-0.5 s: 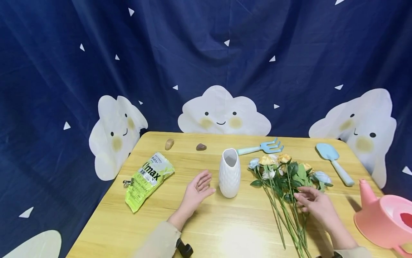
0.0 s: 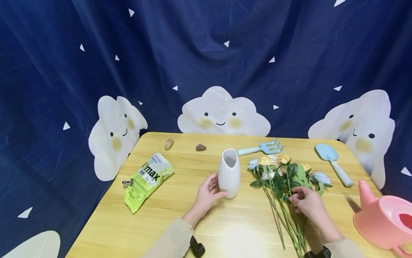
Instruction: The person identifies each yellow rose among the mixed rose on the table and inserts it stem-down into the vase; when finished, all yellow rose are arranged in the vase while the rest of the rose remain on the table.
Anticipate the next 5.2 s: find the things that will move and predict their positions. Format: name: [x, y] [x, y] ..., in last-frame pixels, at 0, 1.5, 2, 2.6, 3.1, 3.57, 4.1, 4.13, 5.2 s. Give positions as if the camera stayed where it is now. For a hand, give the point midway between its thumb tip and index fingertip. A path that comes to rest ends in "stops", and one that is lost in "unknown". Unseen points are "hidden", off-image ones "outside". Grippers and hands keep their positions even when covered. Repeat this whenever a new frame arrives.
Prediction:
yellow rose: [290, 190] [264, 131] [252, 100] [226, 124] [220, 136] [226, 152] stops
right hand: [292, 196] [261, 142] [245, 113] [226, 138] [222, 147] [227, 154] [256, 158] [258, 159] [306, 198]

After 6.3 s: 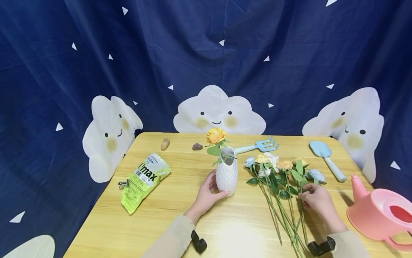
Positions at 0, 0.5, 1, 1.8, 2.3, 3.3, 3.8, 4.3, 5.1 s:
yellow rose: [301, 191] [303, 176] [291, 160] [267, 117] [248, 94] [228, 129] [226, 136] [226, 140] [228, 141]
right hand: [303, 194] [303, 178] [292, 166] [265, 127] [246, 102] [228, 139] [229, 148] [232, 149] [258, 161]

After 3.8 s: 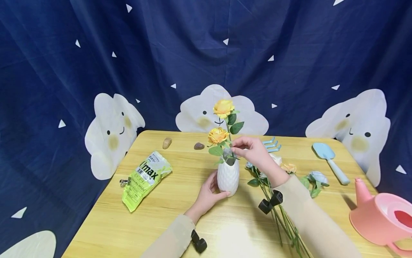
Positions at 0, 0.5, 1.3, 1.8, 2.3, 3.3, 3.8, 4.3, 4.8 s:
yellow rose: [290, 171] [290, 171] [290, 171] [290, 171] [290, 171] [297, 188] [295, 165] [281, 128] [273, 106]
right hand: [230, 149] [234, 150] [260, 162] [284, 176] [293, 194] [298, 188] [294, 165] [280, 129] [273, 106]

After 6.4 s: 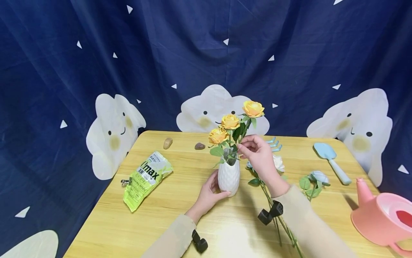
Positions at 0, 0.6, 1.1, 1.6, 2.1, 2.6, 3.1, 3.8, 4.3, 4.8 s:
yellow rose: [243, 136] [242, 139] [241, 147] stops
yellow rose: [271, 195] [271, 195] [271, 195] [271, 195] [271, 195] [271, 195] [271, 194] [273, 186] [280, 163] [294, 144]
right hand: [238, 144] [239, 148] [245, 157] [263, 166] [277, 182] [273, 190] [270, 193] [272, 187] [278, 166] [290, 148]

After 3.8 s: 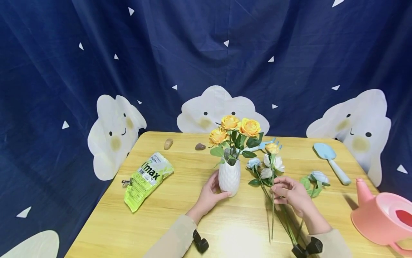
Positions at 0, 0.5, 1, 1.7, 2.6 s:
yellow rose: [273, 186] [280, 163] [294, 144] [275, 140] [255, 148]
right hand: [272, 187] [278, 166] [290, 148] [269, 145] [247, 156]

